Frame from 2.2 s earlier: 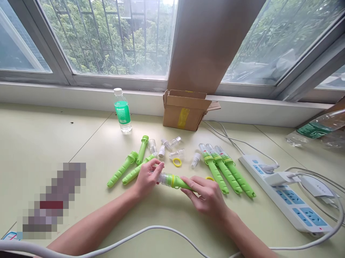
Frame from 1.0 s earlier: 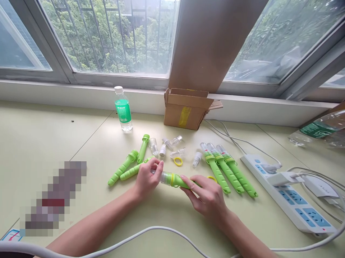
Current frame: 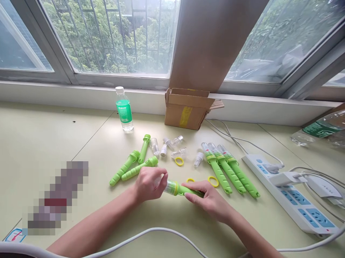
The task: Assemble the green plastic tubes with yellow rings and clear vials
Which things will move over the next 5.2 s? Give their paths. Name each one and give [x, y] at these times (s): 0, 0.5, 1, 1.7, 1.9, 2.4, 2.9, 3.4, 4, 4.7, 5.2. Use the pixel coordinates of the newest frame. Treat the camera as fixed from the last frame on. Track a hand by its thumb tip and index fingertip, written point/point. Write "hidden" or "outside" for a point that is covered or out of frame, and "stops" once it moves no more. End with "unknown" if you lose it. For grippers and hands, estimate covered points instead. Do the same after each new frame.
green tube with yellow ring and clear vial: [182, 191] [179, 184] [182, 192] [181, 183] [181, 186] [182, 189] [181, 184] [183, 192] [180, 183] stops
left hand: [166, 176]/[167, 177] [165, 163]/[162, 171] [166, 176]/[168, 180] [167, 166]/[166, 171] [165, 167]/[166, 170] [169, 178]/[169, 176] [166, 166]/[163, 172] [170, 181]/[167, 180] [170, 167]/[165, 174] [170, 169]/[166, 172] [170, 170]/[166, 172]
right hand: [185, 195]/[177, 192] [186, 189]/[180, 180] [185, 196]/[177, 193] [186, 187]/[182, 180] [184, 191]/[180, 183] [183, 193]/[176, 185] [184, 189]/[180, 180] [183, 196]/[173, 190] [185, 186]/[180, 179] stops

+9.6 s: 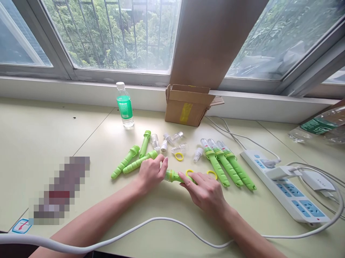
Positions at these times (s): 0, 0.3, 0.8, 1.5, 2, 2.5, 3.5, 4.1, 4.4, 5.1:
green tube with yellow ring and clear vial: [178, 178] [180, 180] [180, 177] [183, 171] [200, 157] [205, 153] [202, 153] [200, 152] [199, 153] [192, 159]
left hand: [167, 160]/[163, 168] [167, 164]/[165, 168] [169, 161]/[166, 167] [170, 164]/[169, 154] stops
right hand: [184, 182]/[179, 175] [184, 184]/[178, 176] [188, 179]/[180, 174] [187, 177]/[183, 167] [204, 167]/[202, 153] [209, 166]/[203, 152] [208, 167]/[201, 153] [206, 168]/[199, 153] [205, 168]/[199, 155] [195, 168]/[194, 157]

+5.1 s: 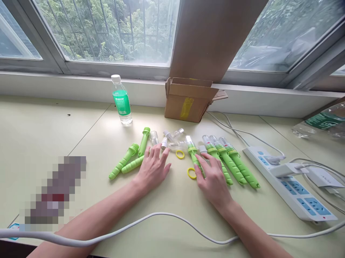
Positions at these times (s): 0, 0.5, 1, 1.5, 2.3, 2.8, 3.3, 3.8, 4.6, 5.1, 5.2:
green plastic tube: [136, 163] [136, 163] [136, 163] [136, 163] [159, 170] [177, 195] [175, 185] [202, 162] stops
yellow plastic ring: [192, 173] [192, 173] [192, 173] [192, 173] [192, 173] [192, 173] [192, 173] [192, 173] [183, 164] [179, 173] [177, 170]
right hand: [197, 166]/[196, 155] [195, 166]/[196, 155] [195, 167]/[197, 156] [195, 167]/[196, 155] [188, 178]/[187, 163] [175, 196]/[171, 183] [180, 187]/[178, 179] [200, 175]/[202, 164] stops

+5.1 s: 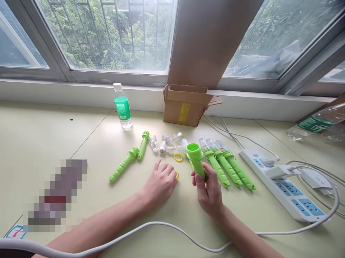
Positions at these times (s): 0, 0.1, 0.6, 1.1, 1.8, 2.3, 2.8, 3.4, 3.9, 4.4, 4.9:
green plastic tube: [197, 163] [196, 163] [194, 162] [193, 163] [192, 162] [192, 162] [192, 162] [185, 167] [179, 171] stops
yellow plastic ring: [176, 175] [174, 172] [171, 165] [171, 167] hidden hidden [168, 169] [160, 158] [164, 160] [166, 161] [167, 162]
left hand: [176, 180]/[175, 180] [174, 175]/[173, 177] [169, 168]/[174, 162] [171, 170]/[173, 162] [172, 171]/[171, 175] [172, 173]/[173, 173] [173, 173]/[170, 169] [162, 155]/[161, 156] [164, 158]/[163, 160] [172, 166]/[165, 162] [172, 167]/[166, 165]
right hand: [196, 177]/[197, 165] [196, 177]/[197, 165] [195, 176]/[195, 165] [195, 176]/[194, 165] [194, 176]/[194, 165] [194, 176]/[194, 164] [194, 176]/[194, 164] [187, 176]/[186, 167] [184, 180]/[181, 170] [187, 176]/[184, 167] [187, 178]/[183, 168]

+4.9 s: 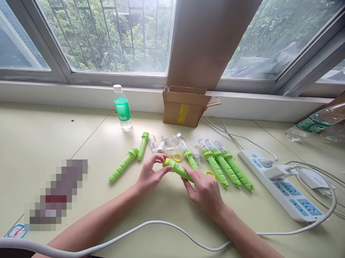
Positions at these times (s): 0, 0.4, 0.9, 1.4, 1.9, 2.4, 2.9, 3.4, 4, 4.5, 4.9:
green plastic tube: [180, 171] [181, 184] [181, 185] [182, 183] [181, 182] stops
yellow plastic ring: [166, 162] [171, 171] stops
left hand: [171, 167]/[164, 165] [177, 177]/[171, 173] [179, 179]/[170, 175] [178, 181]/[171, 174] [178, 177]/[172, 175] stops
right hand: [186, 178]/[182, 168] [179, 188]/[178, 166] [179, 189]/[172, 168] [178, 188]/[173, 166] [178, 186]/[173, 165] stops

